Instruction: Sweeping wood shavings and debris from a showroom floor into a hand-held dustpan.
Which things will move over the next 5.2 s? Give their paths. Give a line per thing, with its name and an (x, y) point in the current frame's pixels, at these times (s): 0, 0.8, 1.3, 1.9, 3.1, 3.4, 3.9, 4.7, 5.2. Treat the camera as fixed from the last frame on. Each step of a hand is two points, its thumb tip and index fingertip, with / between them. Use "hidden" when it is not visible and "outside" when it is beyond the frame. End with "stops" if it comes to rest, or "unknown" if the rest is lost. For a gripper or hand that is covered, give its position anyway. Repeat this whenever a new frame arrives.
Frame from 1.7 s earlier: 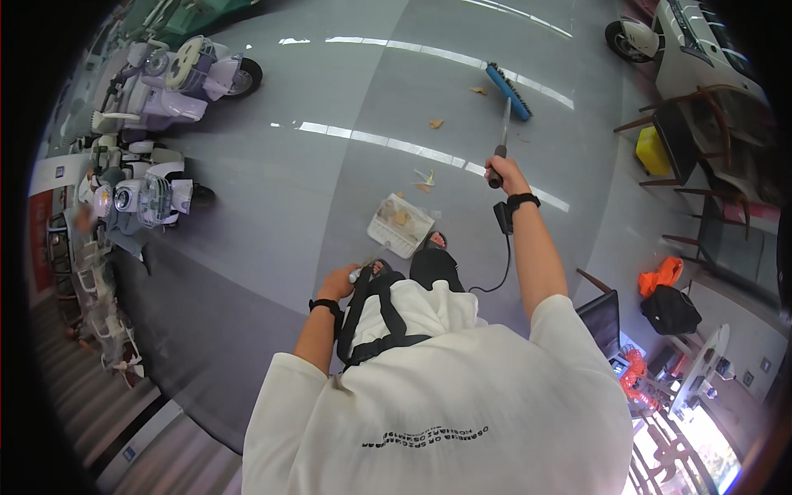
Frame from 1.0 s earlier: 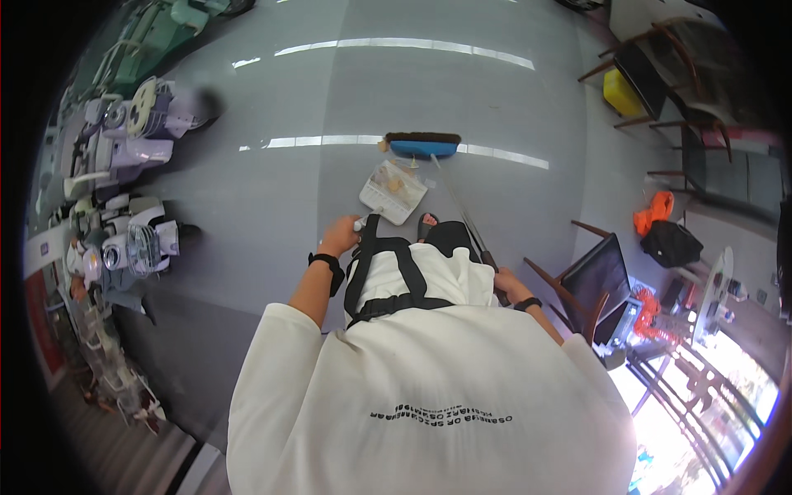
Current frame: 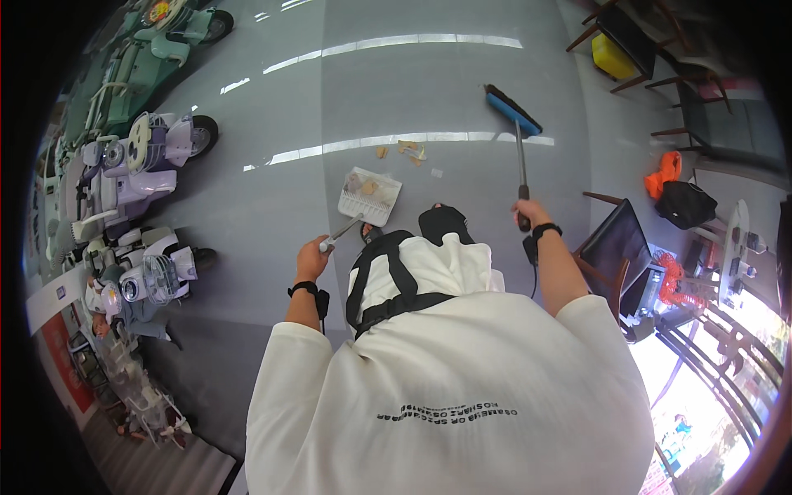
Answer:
blue push broom: (514, 113) (404, 170) (388, 157) (444, 176) (435, 193) (421, 180) (432, 227) (451, 242) (442, 219)
white long-handled dustpan: (369, 197) (352, 188) (358, 193) (375, 204) (381, 203) (382, 205) (383, 209) (384, 204) (385, 213)
left hand: (332, 248)/(328, 239) (348, 208)/(346, 196) (349, 205)/(347, 193) (340, 233)/(341, 222) (344, 231)/(348, 221) (351, 227)/(355, 215) (343, 225)/(353, 216) (315, 204)/(332, 204) (326, 228)/(340, 223)
right hand: (512, 208)/(513, 211) (461, 301)/(467, 300) (464, 280)/(475, 273) (488, 323)/(493, 320) (479, 339)/(477, 337) (472, 319)/(481, 312) (463, 372)/(473, 368) (484, 395)/(490, 390) (488, 375)/(495, 369)

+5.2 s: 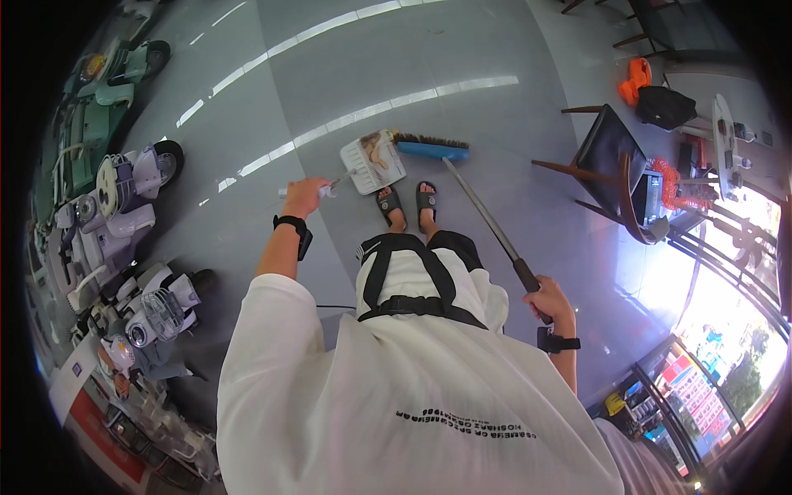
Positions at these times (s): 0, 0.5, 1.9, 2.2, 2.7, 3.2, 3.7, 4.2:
blue push broom: (433, 148) (430, 138) (529, 96) (534, 87) (539, 73) (520, 75) (516, 69) (546, 43)
white long-handled dustpan: (372, 162) (362, 168) (394, 94) (435, 63) (450, 52) (423, 18) (392, 2) outside
left hand: (315, 193)/(329, 185) (322, 200)/(331, 188) (341, 107)/(337, 109) (404, 97)/(397, 88) (426, 90)/(423, 81) (410, 66)/(414, 59) (389, 47)/(387, 43) (398, 20)/(396, 15)
right hand: (526, 298)/(530, 291) (497, 273)/(503, 266) (517, 221)/(513, 221) (525, 214)/(522, 215) (543, 197)/(542, 204) (524, 196)/(527, 205) (522, 176)/(525, 185) (541, 134)/(541, 143)

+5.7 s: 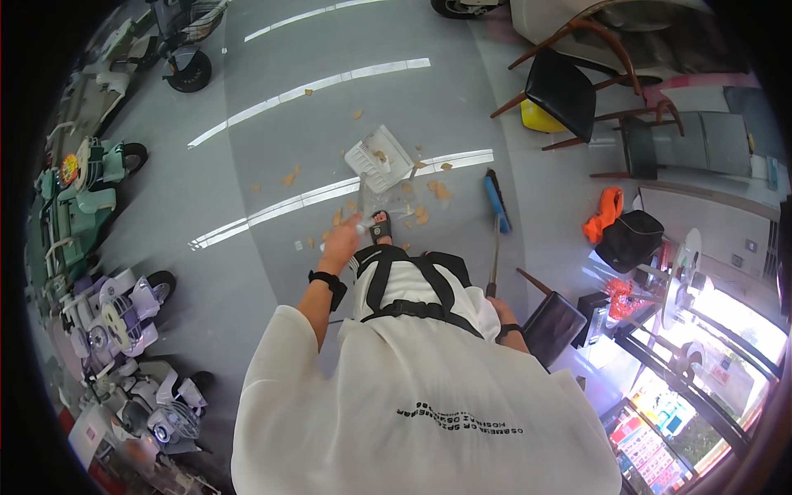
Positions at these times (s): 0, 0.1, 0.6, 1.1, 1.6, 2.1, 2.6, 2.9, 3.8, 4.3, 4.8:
blue push broom: (497, 202) (483, 197) (479, 196) (506, 172) (515, 157) (505, 141) (484, 124) (458, 93) (468, 59) stops
white long-handled dustpan: (379, 158) (364, 163) (360, 157) (386, 137) (418, 114) (416, 89) (411, 83) (410, 81) (427, 80) (416, 88) (417, 69)
left hand: (360, 224)/(357, 214) (340, 210)/(335, 202) (332, 196)/(327, 192) (366, 178)/(356, 168) (401, 122)/(391, 117) (421, 118)/(414, 111) (418, 125)/(414, 119) (418, 129)/(414, 122) (413, 108)/(404, 108) (402, 108)/(392, 108) (409, 97)/(405, 88)
right hand: (483, 300)/(480, 305) (487, 309)/(486, 313) (484, 314)/(486, 316) (488, 287)/(488, 292) (507, 281)/(506, 289) (505, 260)/(506, 268) (517, 231)/(519, 242) (531, 199)/(535, 209) (554, 154)/(553, 165) (551, 148)/(547, 158) (554, 150)/(548, 159)

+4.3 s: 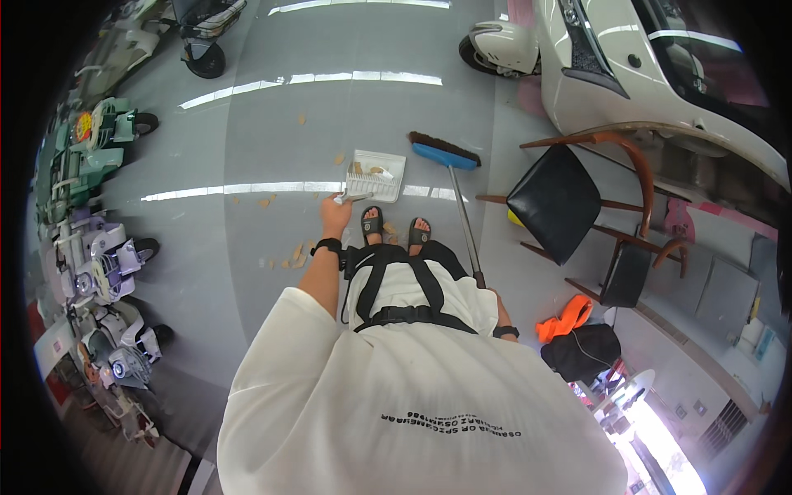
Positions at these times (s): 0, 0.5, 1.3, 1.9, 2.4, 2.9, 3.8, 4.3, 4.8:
blue push broom: (445, 153) (435, 158) (417, 147) (370, 84) (351, 90) (398, 179) (387, 280) (397, 283) (427, 322)
white long-handled dustpan: (375, 176) (370, 167) (281, 179) (285, 240) (347, 317) (407, 356) (415, 349) (420, 351) (438, 365)
left hand: (351, 199)/(344, 193) (350, 200)/(352, 186) (280, 231)/(275, 222) (303, 297)/(292, 296) (381, 372)/(374, 377) (439, 380)/(434, 384) (436, 371)/(435, 375) (434, 372)/(431, 372) (441, 382)/(432, 378)
right hand: (486, 291)/(480, 296) (484, 297)/(476, 300) (474, 263)/(477, 262) (454, 166)/(460, 168) (453, 130)/(458, 127) (490, 192)/(492, 188) (513, 230)/(512, 226) (519, 273)/(515, 246) (526, 299)/(515, 278)

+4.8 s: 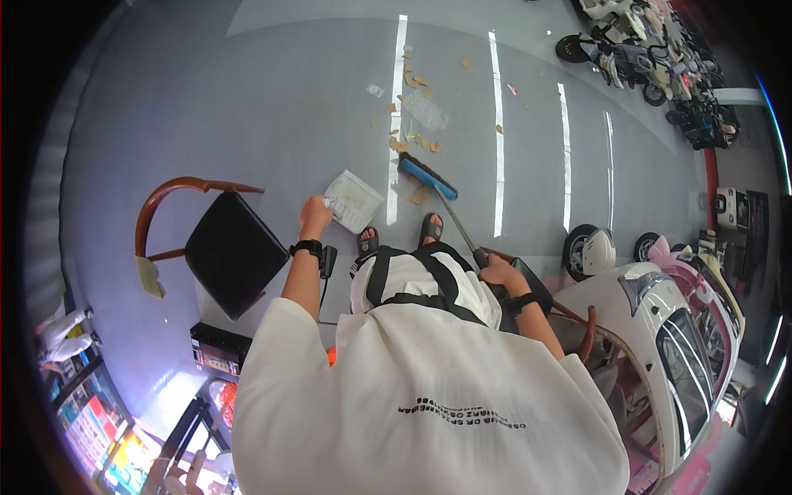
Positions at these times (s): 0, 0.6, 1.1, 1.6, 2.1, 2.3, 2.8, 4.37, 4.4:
blue push broom: (428, 178) (430, 189) (363, 192) (360, 194) (385, 153) (400, 152) (382, 154) (444, 115) (451, 112)
white long-handled dustpan: (353, 202) (351, 206) (355, 211) (349, 207) (347, 197) (348, 195) (344, 197) (407, 187) (414, 185)
left hand: (326, 209)/(328, 199) (336, 210)/(335, 199) (345, 223)/(341, 213) (340, 219)/(336, 211) (342, 219)/(337, 210) (344, 218)/(340, 210) (314, 228)/(315, 218) (388, 221)/(382, 209) (395, 218)/(388, 206)
right hand: (480, 274)/(488, 261) (458, 286)/(468, 275) (470, 293)/(470, 281) (470, 287)/(476, 281) (491, 280)/(496, 273) (474, 268)/(480, 262) (464, 273)/(469, 265) (542, 255)/(544, 251) (544, 251)/(545, 246)

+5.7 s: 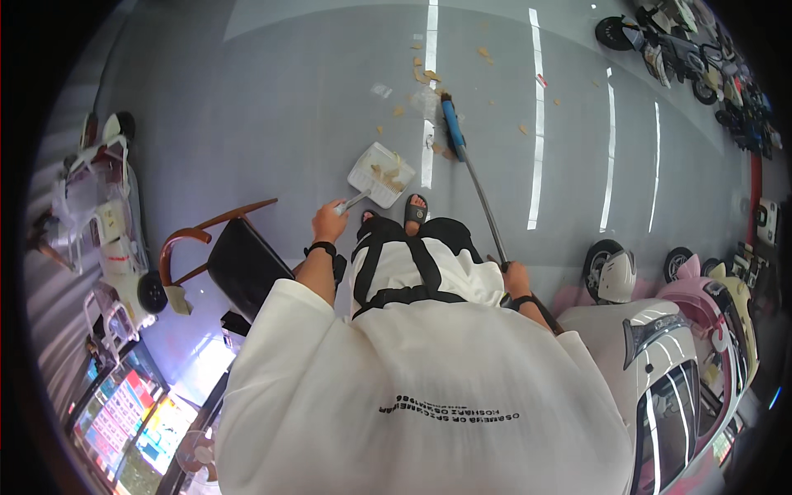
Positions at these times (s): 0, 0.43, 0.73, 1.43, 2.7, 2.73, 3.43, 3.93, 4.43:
blue push broom: (453, 126) (410, 171) (396, 179) (387, 215) (235, 224) (197, 218) (222, 55) (278, 89) (218, 161)
white long-handled dustpan: (380, 174) (386, 204) (392, 220) (366, 256) (250, 382) (235, 376) (194, 234) (268, 236) (262, 248)
left hand: (348, 213)/(344, 201) (361, 244)/(356, 229) (368, 260)/(362, 247) (349, 291)/(344, 279) (247, 426)/(227, 399) (238, 425)/(217, 396) (141, 261)/(185, 249) (216, 273)/(218, 276) (181, 267)/(178, 261)
right hand: (502, 272)/(507, 269) (506, 295)/(509, 292) (519, 310)/(523, 303) (494, 331)/(502, 325) (462, 446)/(478, 386) (457, 459)/(466, 405) (178, 318)/(173, 288) (203, 346)/(241, 314) (250, 287)/(249, 291)

